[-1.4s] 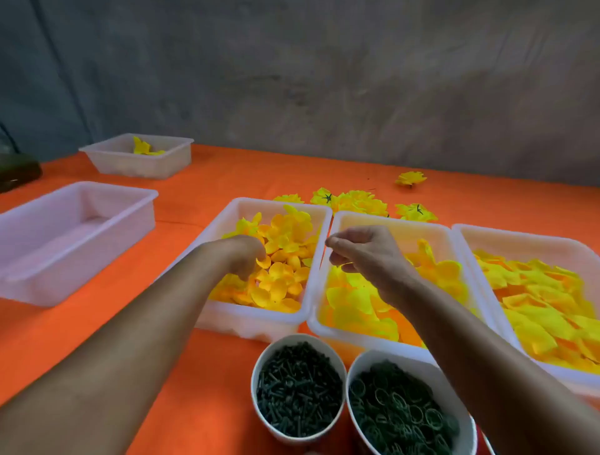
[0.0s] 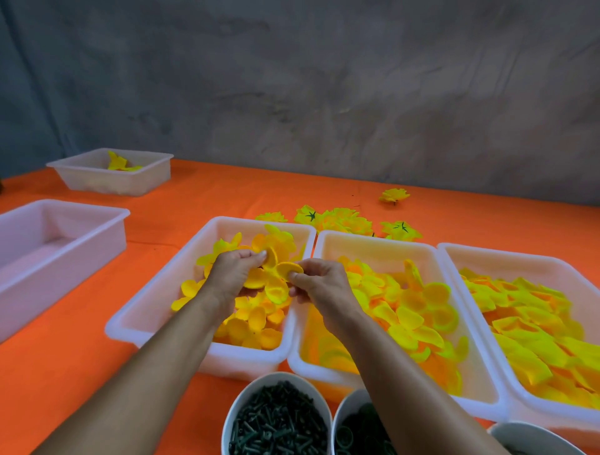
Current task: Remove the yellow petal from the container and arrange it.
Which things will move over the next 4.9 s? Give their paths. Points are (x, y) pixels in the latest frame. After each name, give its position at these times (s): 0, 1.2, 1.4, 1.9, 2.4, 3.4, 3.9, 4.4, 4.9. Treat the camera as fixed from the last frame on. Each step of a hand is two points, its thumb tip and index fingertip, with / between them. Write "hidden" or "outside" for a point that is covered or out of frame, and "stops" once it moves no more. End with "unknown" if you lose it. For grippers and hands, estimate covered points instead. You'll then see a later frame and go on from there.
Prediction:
yellow four-lobed fabric petal: (273, 275) (278, 281) (274, 282) (266, 287) (268, 284) (273, 270) (267, 265) (267, 259) (272, 277)
left hand: (269, 251)/(266, 261) (286, 270)/(273, 269) (284, 265)/(276, 269) (281, 261)/(274, 267) (275, 255)/(283, 260) (288, 274)/(283, 257) (277, 262)/(272, 257) (272, 254)/(276, 250) (281, 261)/(278, 264)
right hand: (289, 276)/(284, 272) (289, 260)/(280, 268) (286, 264)/(281, 273) (283, 276)/(295, 291) (282, 268)/(291, 287) (284, 271)/(293, 266) (286, 263)/(285, 270) (278, 264)/(279, 267) (287, 274)/(283, 281)

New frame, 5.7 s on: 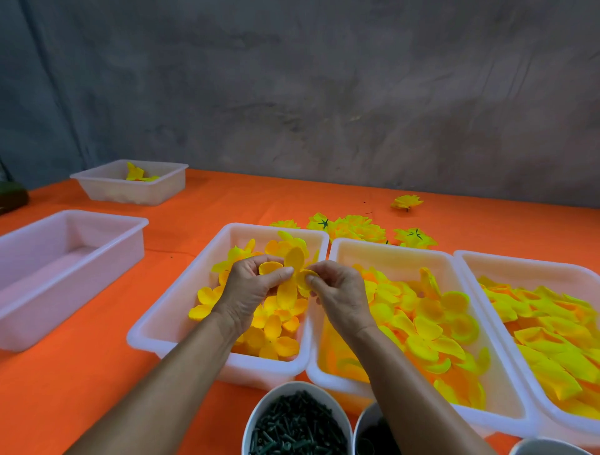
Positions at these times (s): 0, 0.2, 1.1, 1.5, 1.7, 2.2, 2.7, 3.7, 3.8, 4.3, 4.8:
yellow four-lobed fabric petal: (292, 275) (290, 279) (302, 275) (295, 268) (295, 272) (287, 270) (299, 274) (286, 274) (290, 276) (296, 284) (291, 287)
left hand: (292, 269)/(288, 261) (293, 272)/(286, 267) (314, 285)/(314, 254) (289, 279)/(282, 269) (296, 285)/(277, 284) (288, 273)/(284, 260) (306, 279)/(307, 270) (277, 251)/(280, 270) (280, 255)/(284, 276) (286, 267)/(290, 262) (292, 262)/(290, 274)
right hand: (306, 278)/(301, 274) (300, 280)/(300, 282) (307, 266)/(303, 278) (306, 269)/(303, 271) (303, 270)/(308, 279) (303, 271)/(320, 261) (312, 272)/(304, 281) (304, 273)/(294, 278) (306, 272)/(299, 281) (305, 267)/(310, 277) (295, 273)/(295, 282)

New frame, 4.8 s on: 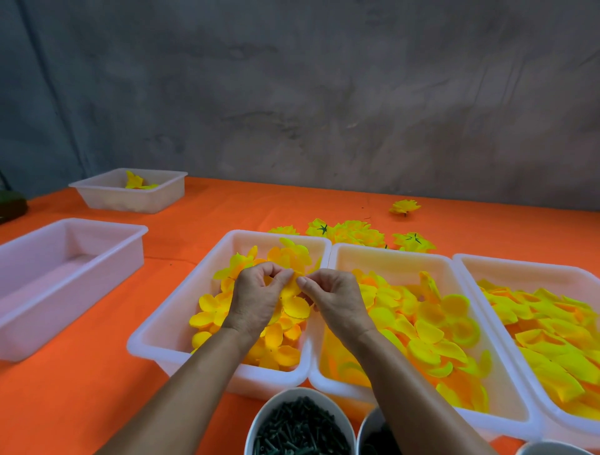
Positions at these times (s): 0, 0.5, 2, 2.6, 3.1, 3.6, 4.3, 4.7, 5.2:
yellow four-lobed fabric petal: (292, 293) (289, 289) (288, 292) (286, 286) (285, 270) (291, 264) (295, 263) (291, 270) (300, 260)
left hand: (292, 268)/(291, 279) (287, 263)/(287, 272) (290, 264)/(300, 271) (289, 265)/(297, 265) (293, 273)/(290, 269) (301, 275)/(298, 280) (301, 281)/(301, 279) (285, 261)/(274, 284) (282, 267)/(281, 272)
right hand: (296, 278)/(296, 288) (295, 273)/(292, 287) (299, 280)/(290, 283) (302, 282)/(296, 284) (295, 281)/(296, 291) (305, 277)/(305, 287) (307, 273)/(304, 282) (303, 278)/(301, 287) (314, 271)/(310, 277)

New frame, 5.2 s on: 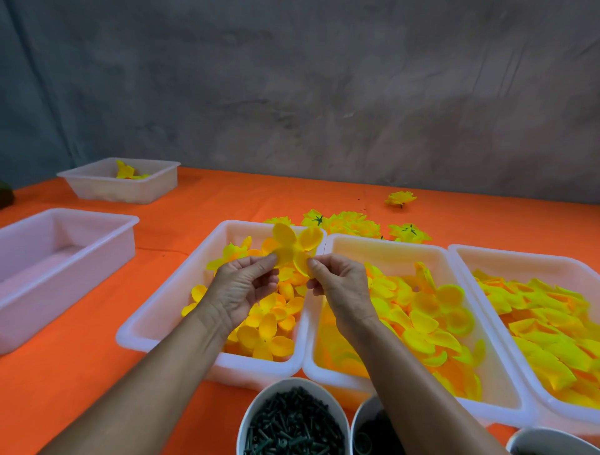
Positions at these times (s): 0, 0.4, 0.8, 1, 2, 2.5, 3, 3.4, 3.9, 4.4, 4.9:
yellow four-lobed fabric petal: (294, 250) (287, 256) (281, 267) (274, 262) (288, 283) (290, 282) (288, 284) (293, 279) (292, 280) (297, 285) (279, 270)
left hand: (275, 257)/(274, 262) (279, 261)/(272, 272) (267, 240)/(282, 252) (274, 259)/(276, 246) (293, 274)/(284, 274) (285, 274)/(282, 270) (285, 272)/(279, 271) (293, 267)/(295, 255) (298, 278)/(293, 274) (298, 269)/(298, 267) (267, 247)/(269, 258)
right hand: (308, 261)/(304, 266) (297, 268)/(299, 278) (302, 276)/(306, 278) (288, 288)/(291, 272) (292, 271)/(303, 283) (293, 267)/(306, 277) (290, 273)/(300, 280) (299, 263)/(292, 262) (289, 262)/(293, 271) (303, 262)/(303, 279) (293, 271)/(285, 279)

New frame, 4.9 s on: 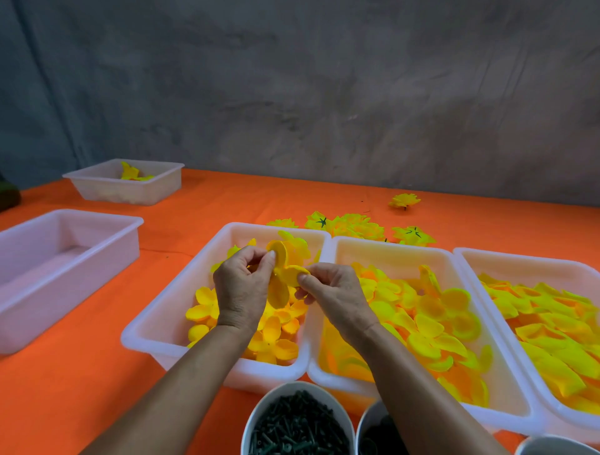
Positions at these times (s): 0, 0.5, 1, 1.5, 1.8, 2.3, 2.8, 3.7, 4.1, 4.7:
yellow four-lobed fabric petal: (283, 273) (297, 281) (293, 282) (282, 271) (284, 271) (298, 254) (297, 254) (301, 261) (304, 265) (300, 283)
left hand: (272, 250)/(274, 260) (295, 267)/(285, 242) (292, 269)/(292, 270) (270, 255)/(269, 263) (281, 255)/(274, 264) (299, 272)/(302, 267) (295, 273)/(297, 262) (274, 250)/(282, 257) (287, 263)/(289, 253) (288, 277)/(286, 278)
right hand: (297, 274)/(289, 282) (308, 269)/(317, 288) (292, 274)/(296, 281) (294, 278)/(286, 279) (293, 277)/(295, 285) (309, 257)/(301, 264) (300, 272)/(299, 272) (303, 270)/(307, 249) (301, 271)/(312, 252) (293, 284)/(310, 282)

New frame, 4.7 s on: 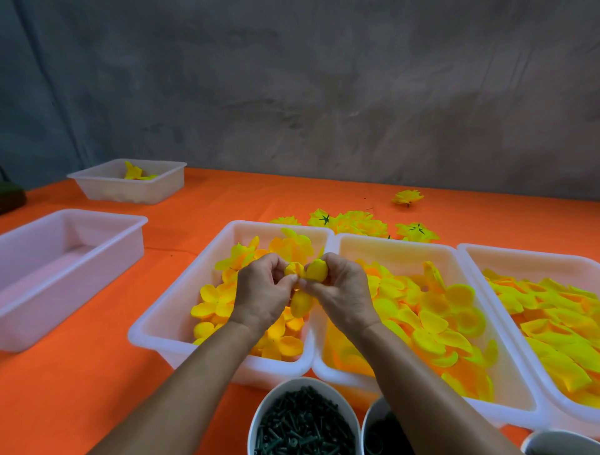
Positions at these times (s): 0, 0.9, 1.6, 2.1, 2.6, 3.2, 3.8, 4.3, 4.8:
yellow four-lobed fabric petal: (304, 280) (301, 263) (305, 267) (304, 273) (300, 271) (301, 276) (299, 270) (300, 271) (303, 266)
left hand: (292, 274)/(290, 275) (304, 272)/(305, 266) (314, 268)/(314, 250) (319, 276)/(310, 254) (312, 271)/(303, 251) (313, 281)/(305, 257) (295, 259)/(297, 249) (297, 272)/(296, 253) (290, 268)/(292, 250)
right hand: (297, 282)/(314, 279) (306, 267)/(307, 286) (311, 252)/(314, 267) (309, 265)/(312, 273) (305, 257)/(302, 266) (309, 269)/(306, 274) (314, 256)/(314, 264) (309, 276)/(301, 270) (318, 266)/(311, 262)

